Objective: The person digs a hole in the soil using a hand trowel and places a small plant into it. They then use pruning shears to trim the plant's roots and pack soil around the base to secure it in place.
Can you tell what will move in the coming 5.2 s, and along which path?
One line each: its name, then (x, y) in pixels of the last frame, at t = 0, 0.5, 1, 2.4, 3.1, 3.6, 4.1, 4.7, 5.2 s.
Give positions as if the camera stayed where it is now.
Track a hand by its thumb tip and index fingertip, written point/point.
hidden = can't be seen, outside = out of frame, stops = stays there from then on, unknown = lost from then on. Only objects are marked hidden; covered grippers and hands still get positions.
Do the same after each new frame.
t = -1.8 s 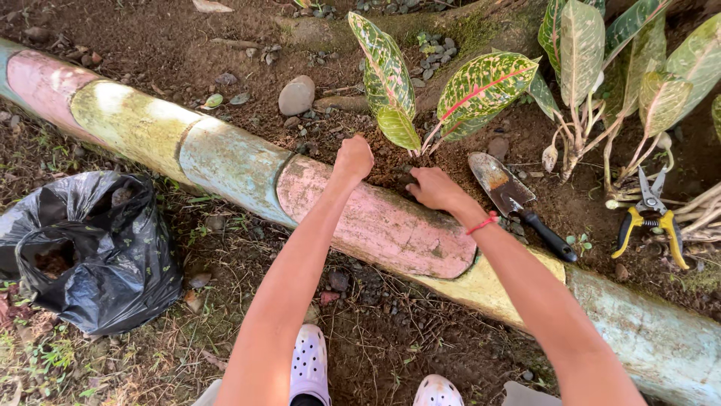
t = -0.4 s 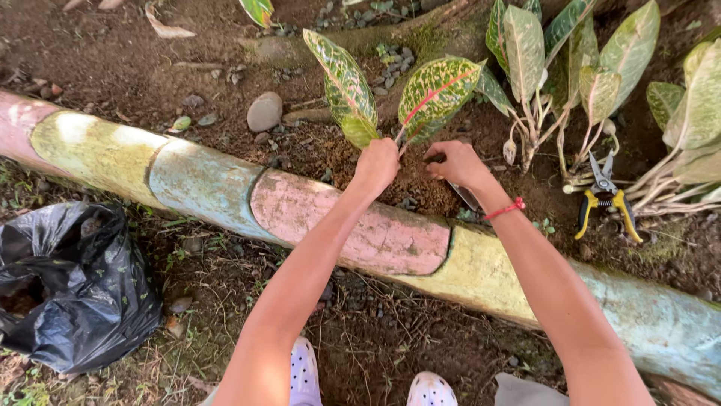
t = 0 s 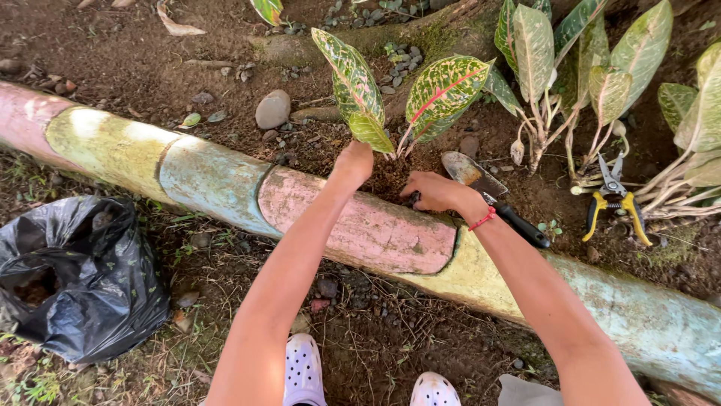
hand trowel with black handle: (493, 198) (493, 198) (493, 198) (493, 198) (466, 190) (470, 181) (347, 186) (330, 178) (301, 176)
left hand: (363, 156)/(362, 158) (352, 164)/(351, 165) (394, 185)/(385, 178) (386, 201)/(390, 192) (331, 167)/(335, 169) (347, 156)/(363, 143) (356, 145)/(367, 145) (365, 150)/(361, 144) (342, 145)/(359, 133)
right hand: (416, 207)/(404, 196) (406, 204)/(407, 195) (417, 188)/(416, 178) (424, 175)/(424, 173) (470, 212)/(494, 197) (494, 199)/(512, 184) (410, 213)/(418, 200) (392, 205)/(406, 207) (376, 199)/(387, 198)

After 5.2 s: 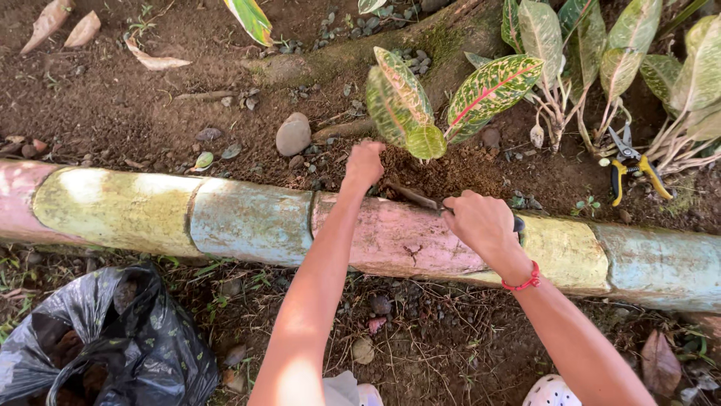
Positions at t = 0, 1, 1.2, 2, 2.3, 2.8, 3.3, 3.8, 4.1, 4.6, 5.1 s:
hand trowel with black handle: (437, 206) (480, 203) (498, 201) (525, 189) (529, 205) (521, 190) stops
black plastic bag: (110, 341) (110, 341) (110, 341) (110, 341) (110, 341) (110, 341) (110, 341) (110, 341) (95, 378) (113, 349) (124, 339)
left hand: (371, 162)/(385, 148) (398, 171)/(404, 155) (403, 162)/(405, 154) (392, 177)/(394, 167) (388, 172)/(393, 166) (380, 167)/(381, 167) (348, 167)/(336, 155) (130, 250)/(99, 232) (40, 358)/(43, 365) (57, 324)/(43, 311) (139, 321)/(120, 295)
right hand: (446, 212)/(451, 208) (486, 212)/(484, 204) (504, 213)/(503, 202) (531, 197)/(531, 189) (483, 189)/(493, 190) (446, 167)/(455, 160) (372, 184)/(385, 160) (163, 234)/(151, 229) (90, 334)/(74, 333) (180, 306)/(151, 301) (208, 289)/(188, 301)

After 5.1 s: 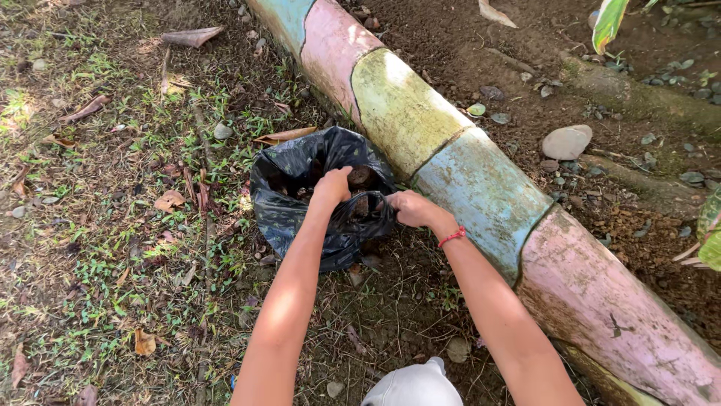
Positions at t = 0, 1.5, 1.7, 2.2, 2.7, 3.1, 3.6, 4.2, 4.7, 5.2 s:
brown coconut husk chunk: (360, 177) (617, 244) (679, 304) (707, 316) outside (712, 324) (701, 297) (684, 258) (650, 249) (661, 255)
left hand: (346, 195)/(349, 170) (633, 237)/(644, 180) (674, 292)/(643, 253) outside/(691, 266) outside/(688, 270) outside/(687, 270) outside/(661, 254) (708, 278)/(667, 237) (681, 261)/(609, 233) (693, 271)/(618, 236)
right hand: (406, 215)/(385, 210) (640, 228)/(632, 226) outside/(703, 295) outside outside outside outside outside (712, 346)/outside (714, 360)/(720, 347)

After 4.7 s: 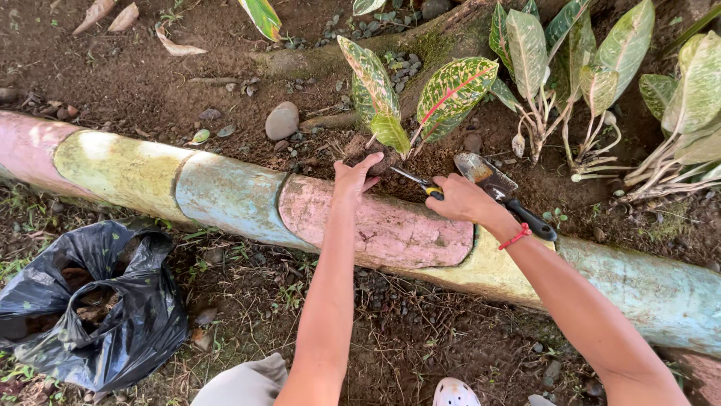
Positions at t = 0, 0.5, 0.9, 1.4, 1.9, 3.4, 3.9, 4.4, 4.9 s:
yellow and black pruning shears: (431, 189) (435, 198) (430, 195) (451, 196) (435, 191) (458, 191) (440, 195) (445, 192) (445, 199)
brown coconut husk chunk: (370, 158) (367, 160) (369, 160) (376, 164) (379, 169) (383, 168) (382, 167) (385, 171) (385, 173)
left hand: (382, 156)/(347, 162) (382, 160)/(343, 163) (386, 163)/(344, 153) (387, 162)/(345, 151) (394, 170)/(351, 151) (394, 161)/(353, 150) (396, 163)/(357, 152) (400, 167)/(365, 158) (393, 169)/(366, 154)
right hand: (430, 201)/(439, 183) (439, 208)/(444, 195) (436, 210)/(438, 182) (457, 211)/(459, 185) (441, 211)/(445, 180) (460, 205)/(458, 179) (447, 203)/(444, 191) (436, 203)/(443, 187) (453, 207)/(445, 190)

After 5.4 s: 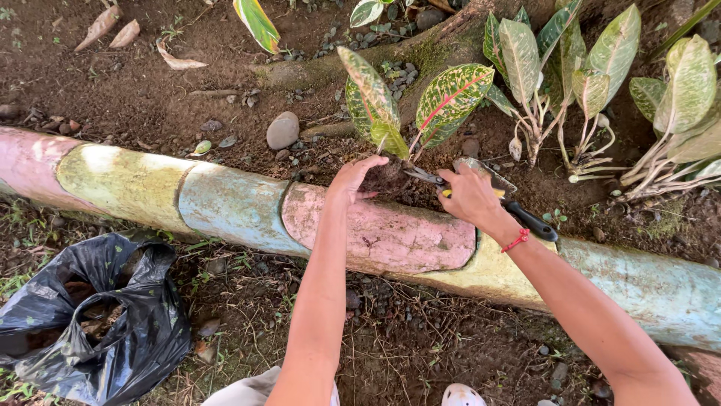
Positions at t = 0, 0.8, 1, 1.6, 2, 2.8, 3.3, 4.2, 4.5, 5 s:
yellow and black pruning shears: (443, 185) (454, 196) (451, 197) (444, 192) (433, 187) (430, 190) (433, 191) (439, 186) (436, 186) (433, 187)
brown coconut husk chunk: (381, 178) (340, 167) (330, 165) stops
left hand: (386, 163)/(373, 164) (355, 168)/(313, 146) (370, 176)/(372, 167) (406, 181)/(402, 182) (401, 175)/(401, 178) (401, 175)/(404, 179) (394, 177)/(394, 185) (413, 181)/(409, 175) stops
right hand: (441, 196)/(441, 173) (460, 208)/(469, 196) (459, 209)/(464, 197) (447, 202)/(452, 192) (435, 197)/(439, 191) (433, 199)/(437, 192) (438, 201)/(440, 192) (449, 195)/(450, 189) (444, 194)/(447, 190) (439, 196)/(444, 192)

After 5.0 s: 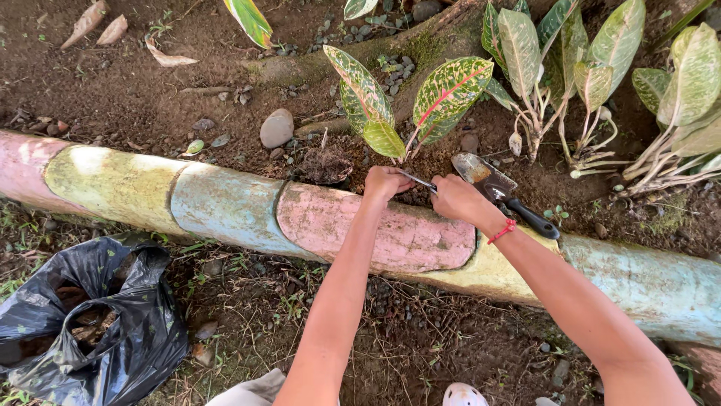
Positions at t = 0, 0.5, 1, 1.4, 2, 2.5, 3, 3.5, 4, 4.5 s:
yellow and black pruning shears: (430, 186) (436, 186) (455, 180) (434, 183) (431, 185) (434, 183) (439, 186) (434, 185) (426, 191) (425, 197)
brown coconut husk chunk: (324, 166) (324, 166) (324, 166) (324, 166) (324, 166) (324, 166) (329, 165) (376, 176) (383, 176) (385, 178)
left hand: (408, 178)/(408, 175) (406, 187)/(390, 190) (410, 182)/(403, 181) (405, 168)/(408, 167) (401, 171)/(403, 168) (397, 177)/(394, 178) (346, 186)/(314, 142) (389, 200)/(367, 159) (400, 197)/(376, 164) (400, 198)/(377, 162)
right hand: (437, 196)/(441, 191) (441, 197)/(447, 192) (461, 189)/(458, 179) (440, 190)/(442, 185) (435, 194)/(442, 190) (443, 197)/(449, 187) (437, 198)/(443, 192) (437, 200)/(435, 177) (434, 205)/(435, 190) (435, 208)/(432, 202)

